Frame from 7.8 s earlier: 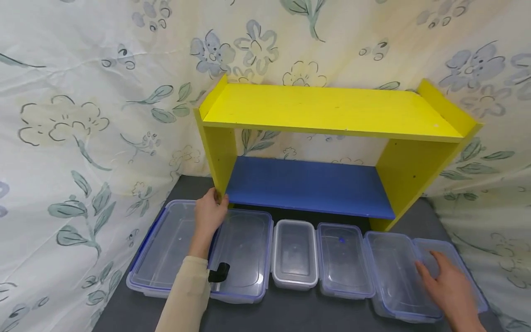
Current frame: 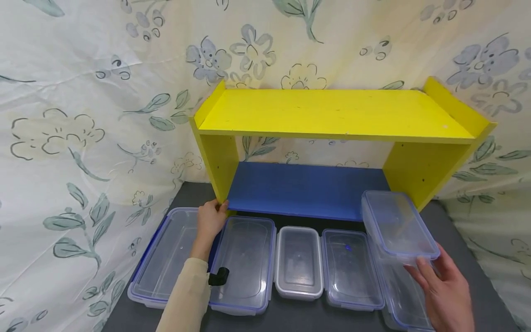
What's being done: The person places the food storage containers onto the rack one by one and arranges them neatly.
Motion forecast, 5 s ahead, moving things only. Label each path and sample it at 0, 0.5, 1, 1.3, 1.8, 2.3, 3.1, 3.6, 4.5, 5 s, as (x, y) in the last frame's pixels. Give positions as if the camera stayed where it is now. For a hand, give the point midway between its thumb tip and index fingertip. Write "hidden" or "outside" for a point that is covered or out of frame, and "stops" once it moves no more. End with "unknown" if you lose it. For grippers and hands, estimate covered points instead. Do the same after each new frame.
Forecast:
small clear container with blue-rimmed lid: (398, 227) (392, 217) (387, 208) (386, 203) (384, 198) (382, 196) (380, 189) (378, 185) stops
right hand: (425, 248) (418, 236) (411, 226) (410, 222) (414, 217) (383, 219) (380, 213) (379, 208) (403, 226) (416, 251)

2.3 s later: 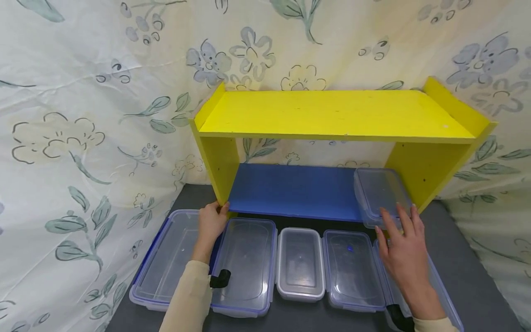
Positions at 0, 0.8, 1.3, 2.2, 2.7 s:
small clear container with blue-rimmed lid: (383, 196) (381, 189) (379, 186) stops
right hand: (384, 220) (381, 214) (380, 209) (405, 226) (417, 251)

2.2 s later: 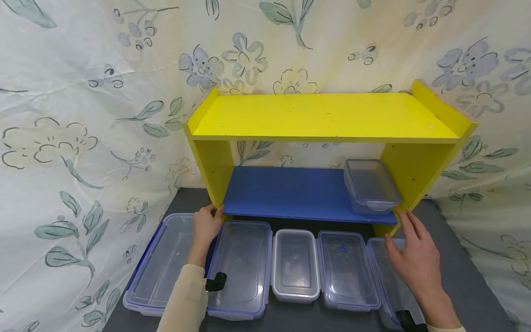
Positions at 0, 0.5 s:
right hand: (396, 225) (409, 250)

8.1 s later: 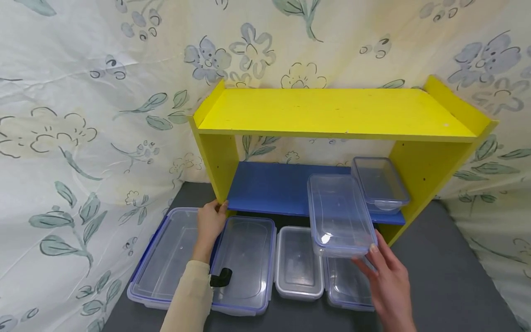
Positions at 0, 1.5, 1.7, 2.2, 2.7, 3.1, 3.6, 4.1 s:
deep clear container with blue-rimmed lid: (340, 215) (335, 196) (335, 195) (334, 193) (333, 187) (332, 183) stops
right hand: (376, 238) (359, 219) (358, 219) (328, 229) (327, 220) (326, 215) (331, 214) (353, 222)

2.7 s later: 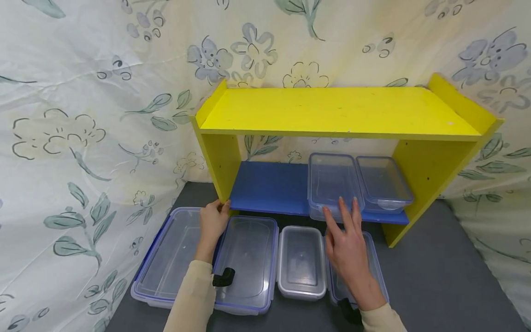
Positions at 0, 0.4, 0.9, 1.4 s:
right hand: (330, 220) (328, 215) (333, 214) (355, 222)

